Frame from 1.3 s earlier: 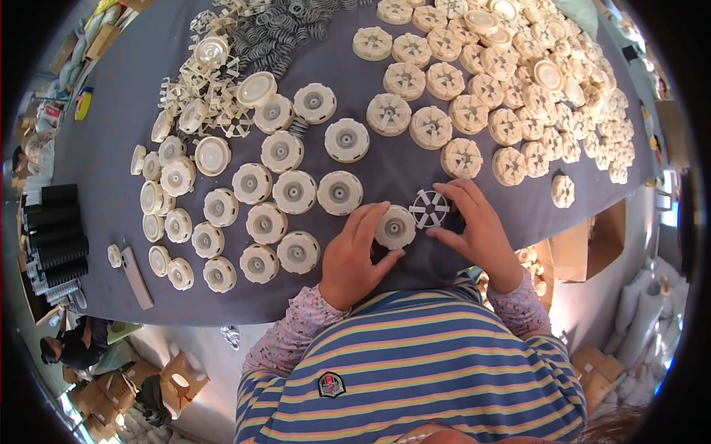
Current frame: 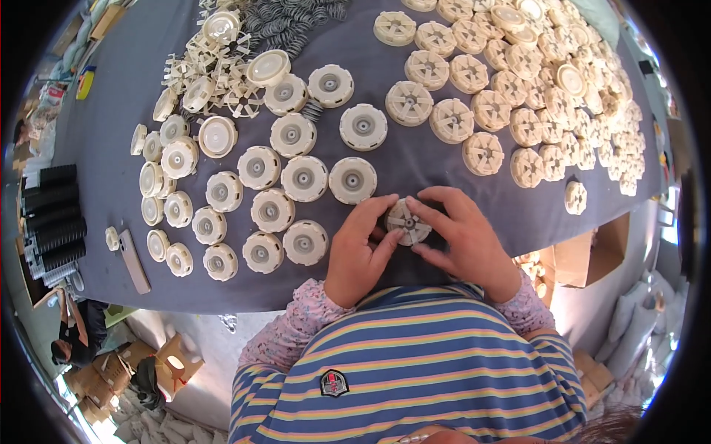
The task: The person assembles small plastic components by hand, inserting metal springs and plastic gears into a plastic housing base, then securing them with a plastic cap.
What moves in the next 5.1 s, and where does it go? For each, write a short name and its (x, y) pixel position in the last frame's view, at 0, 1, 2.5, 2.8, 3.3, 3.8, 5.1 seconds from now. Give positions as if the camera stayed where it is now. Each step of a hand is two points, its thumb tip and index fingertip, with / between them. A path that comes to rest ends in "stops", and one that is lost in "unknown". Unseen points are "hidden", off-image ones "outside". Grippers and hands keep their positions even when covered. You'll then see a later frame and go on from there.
round cream housing with spring: (352, 180) (404, 200) (393, 215) (400, 219) (400, 223) (422, 218) hidden
white spoked plastic insert: hidden hidden (448, 206) (440, 225) (404, 222) (423, 217) hidden
round cream housing with spring: (363, 127) (363, 127) (363, 127) (363, 127) (363, 127) (363, 127) (403, 209)
left hand: (400, 235)/(395, 199) (407, 228)/(406, 194) (395, 243)/(383, 196) (396, 251)/(388, 196) (391, 243)/(376, 193) (397, 228)/(382, 185) (422, 232)/(409, 188)
right hand: (423, 247)/(412, 202) (244, 106)/(216, 78) (458, 223)/(453, 202) (454, 247)/(453, 205) (427, 243)/(405, 207) (444, 229)/(432, 189) (347, 20)/outside

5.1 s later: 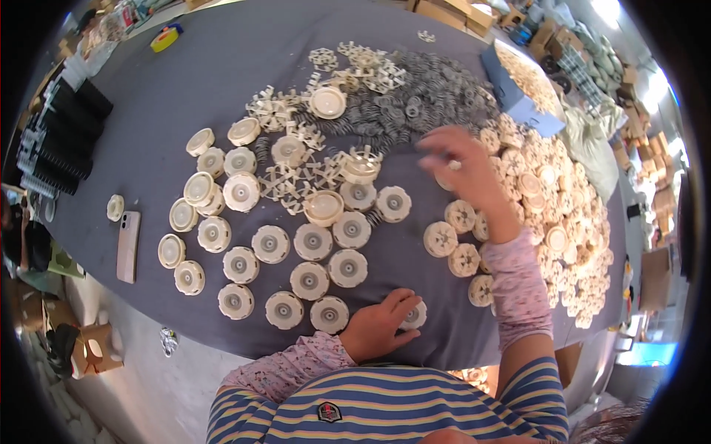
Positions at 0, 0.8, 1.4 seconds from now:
white spoked plastic insert: hidden (417, 252) (415, 275)
white spoked plastic insert: hidden (431, 253) (452, 293)
right hand: (434, 160)/(436, 136) (438, 257)/(433, 237) (449, 294)/(448, 277)

